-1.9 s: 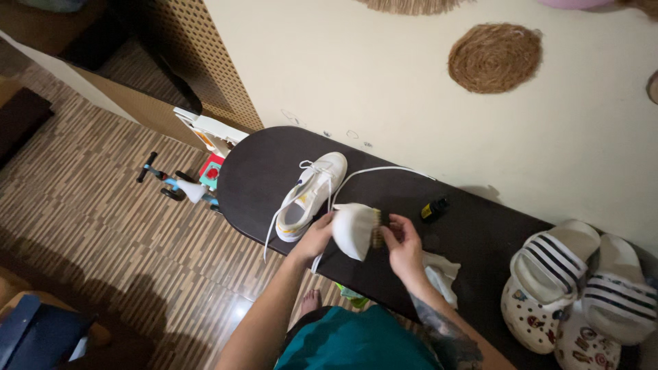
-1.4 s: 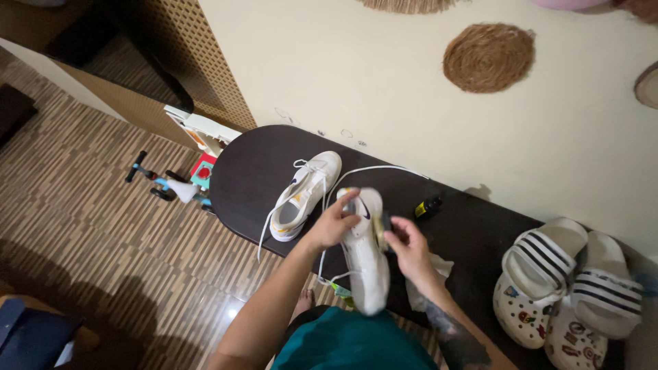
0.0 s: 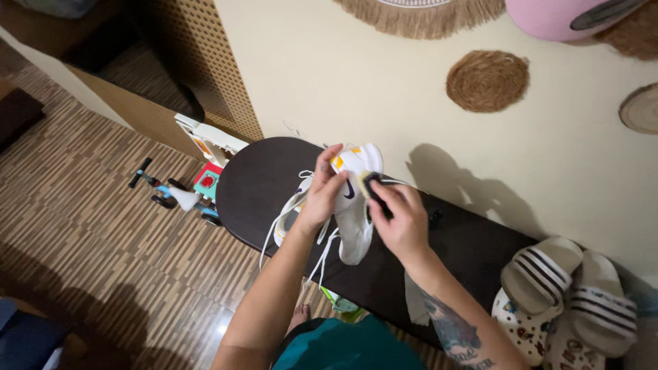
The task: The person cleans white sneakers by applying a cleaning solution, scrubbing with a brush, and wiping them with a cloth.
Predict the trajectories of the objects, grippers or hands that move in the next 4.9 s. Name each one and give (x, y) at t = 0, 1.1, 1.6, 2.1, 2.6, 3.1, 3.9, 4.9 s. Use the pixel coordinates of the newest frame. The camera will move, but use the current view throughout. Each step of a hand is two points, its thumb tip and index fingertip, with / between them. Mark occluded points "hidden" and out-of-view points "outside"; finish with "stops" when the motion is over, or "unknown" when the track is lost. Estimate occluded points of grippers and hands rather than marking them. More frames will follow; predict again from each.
white sneaker with purple swoosh: (354, 203) (365, 210) (367, 217) (371, 213) (370, 212) (361, 204) (376, 212) (363, 211)
black shoe brush with pale bristles: (373, 191) (391, 199) (408, 215) (409, 199) (405, 186) (380, 204) (398, 218) (387, 211)
left hand: (346, 173)/(341, 145) (377, 217)/(366, 174) (349, 198)/(348, 167) (374, 212)/(363, 175) (370, 206)/(365, 175) (349, 162)/(352, 146) (356, 169)/(355, 155) (330, 174)/(329, 161)
right hand: (371, 200)/(373, 181) (385, 209)/(390, 192) (403, 217)/(415, 205) (408, 202)/(417, 184) (403, 190)/(411, 174) (375, 207)/(391, 190) (394, 222)/(402, 203) (385, 220)/(388, 201)

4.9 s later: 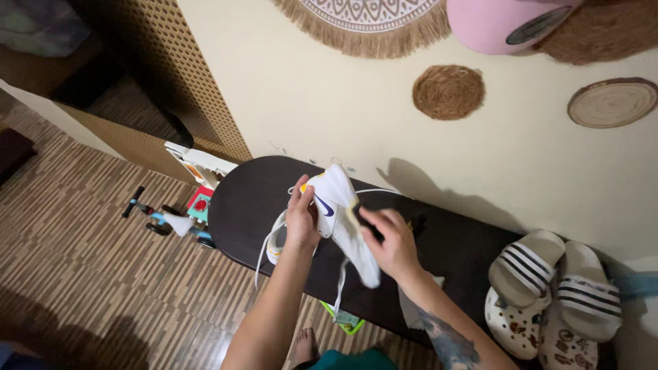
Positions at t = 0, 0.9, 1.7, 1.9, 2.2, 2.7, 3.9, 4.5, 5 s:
black shoe brush with pale bristles: (363, 220) (353, 208) (367, 210) (357, 201) (373, 207) (350, 209) (362, 195) (373, 196) (361, 199)
left hand: (310, 189)/(309, 176) (313, 189)/(311, 173) (341, 215)/(337, 193) (349, 224)/(345, 198) (344, 230)/(333, 198) (346, 224)/(339, 196) (343, 228)/(326, 179) (348, 235)/(323, 183) (322, 198)/(312, 173)
right hand: (362, 229)/(363, 210) (350, 214)/(352, 198) (365, 216)/(368, 200) (357, 208)/(360, 192) (370, 211)/(374, 194) (351, 217)/(353, 201) (362, 202)/(365, 188) (372, 199)/(373, 186) (357, 203)/(365, 188)

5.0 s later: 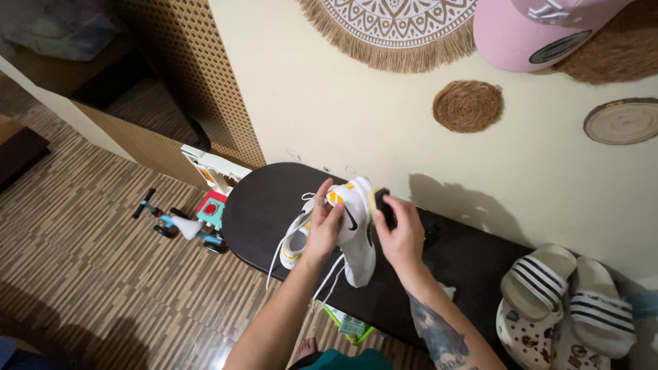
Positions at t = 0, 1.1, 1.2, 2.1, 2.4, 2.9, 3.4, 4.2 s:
white sneaker with purple swoosh: (357, 228) (351, 233) (348, 233) (350, 253) (348, 253) (356, 253) (360, 250) (352, 239)
black shoe brush with pale bristles: (381, 207) (361, 222) (362, 234) (365, 246) (362, 246) (367, 244) (379, 205) (367, 249)
left hand: (341, 205)/(331, 180) (323, 200)/(320, 185) (323, 200)/(318, 185) (338, 219)/(324, 203) (346, 235)/(324, 213) (354, 230)/(344, 205) (361, 227)/(355, 201) (344, 213)/(331, 196)
right hand: (377, 211)/(386, 196) (362, 230)/(367, 214) (364, 242)/(363, 226) (364, 251)/(369, 237) (361, 250)/(365, 237) (367, 254)/(366, 241) (383, 213)/(380, 202) (368, 256)/(365, 244)

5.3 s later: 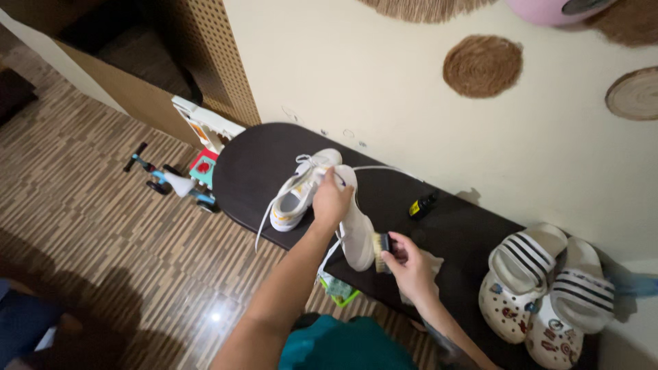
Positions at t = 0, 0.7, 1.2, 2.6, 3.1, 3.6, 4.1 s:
black shoe brush with pale bristles: (382, 252) (384, 264) (378, 277) (358, 264) (372, 274) (370, 263) (355, 272)
left hand: (351, 188)/(330, 166) (352, 276)/(367, 242) (346, 268)/(365, 234) (350, 234)/(356, 229) (348, 238)/(353, 233) stops
right hand: (383, 253)/(389, 235) (384, 265)/(392, 250) (372, 279)/(387, 265) (362, 275)/(358, 265) (375, 284)/(369, 273) (374, 275)/(369, 264) (359, 281)/(354, 270)

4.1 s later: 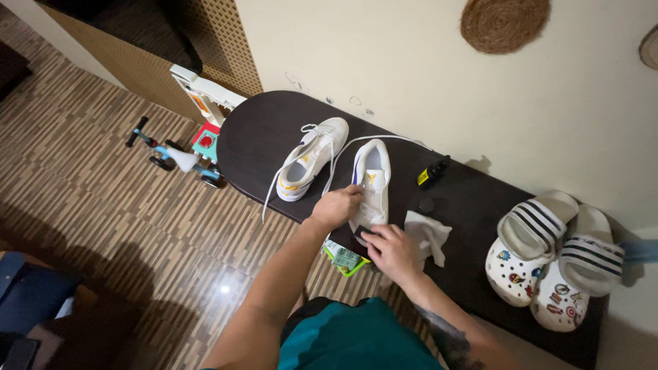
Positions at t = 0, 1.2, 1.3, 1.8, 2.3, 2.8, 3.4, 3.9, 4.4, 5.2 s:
white sneaker with purple swoosh: (371, 190) (368, 195) (369, 196) (368, 193) (375, 200) (359, 217) (352, 215) (347, 181) (341, 211) (341, 212)
black shoe brush with pale bristles: (364, 235) (396, 234) (409, 226) (386, 230) (432, 218) (419, 224) (399, 225) (383, 173) (375, 209) (375, 213)
left hand: (357, 206)/(361, 201) (362, 209)/(353, 178) (363, 209)/(354, 178) (364, 209)/(355, 177) (359, 204)/(347, 189) (348, 227)/(338, 226) (346, 214)/(357, 216) (348, 195)/(352, 182) (339, 218)/(345, 213) (323, 212)/(310, 214)
right hand: (368, 245)/(363, 234) (393, 240)/(395, 224) (404, 231)/(408, 216) (384, 239)/(383, 225) (432, 220)/(441, 207) (423, 222)/(428, 211) (396, 228)/(401, 215) (379, 182)/(383, 166) (372, 215)/(373, 200) (373, 218)/(374, 204)

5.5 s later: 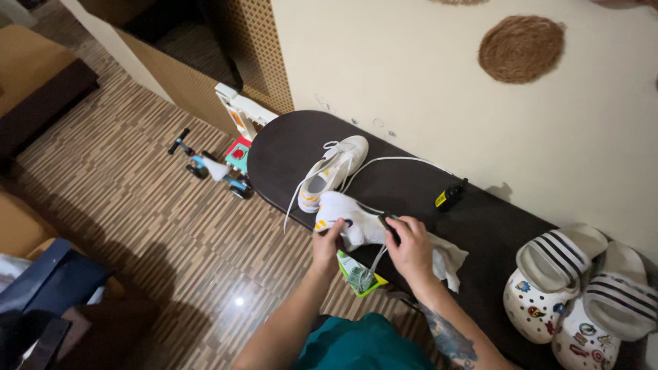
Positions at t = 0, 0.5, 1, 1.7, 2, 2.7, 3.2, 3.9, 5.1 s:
white sneaker with purple swoosh: (356, 222) (355, 217) (340, 201) (353, 195) (352, 192) (339, 193) (347, 209) (378, 221) (372, 218)
black shoe brush with pale bristles: (390, 227) (406, 219) (376, 206) (350, 169) (366, 172) (394, 202) (407, 225) (397, 257) (466, 258)
left hand: (342, 219)/(340, 212) (342, 217)/(338, 207) (336, 204)/(329, 191) (365, 211)/(352, 188) (359, 209)/(350, 193) (323, 191)/(312, 180) (333, 196)/(324, 188) (387, 222)/(374, 184) (390, 256)/(395, 240)
right hand: (387, 232)/(389, 219) (404, 222)/(410, 210) (375, 209)/(374, 197) (356, 181)/(356, 170) (365, 180)/(367, 168) (398, 203)/(401, 193) (406, 226)/(413, 218) (398, 258)/(411, 242) (475, 260)/(482, 255)

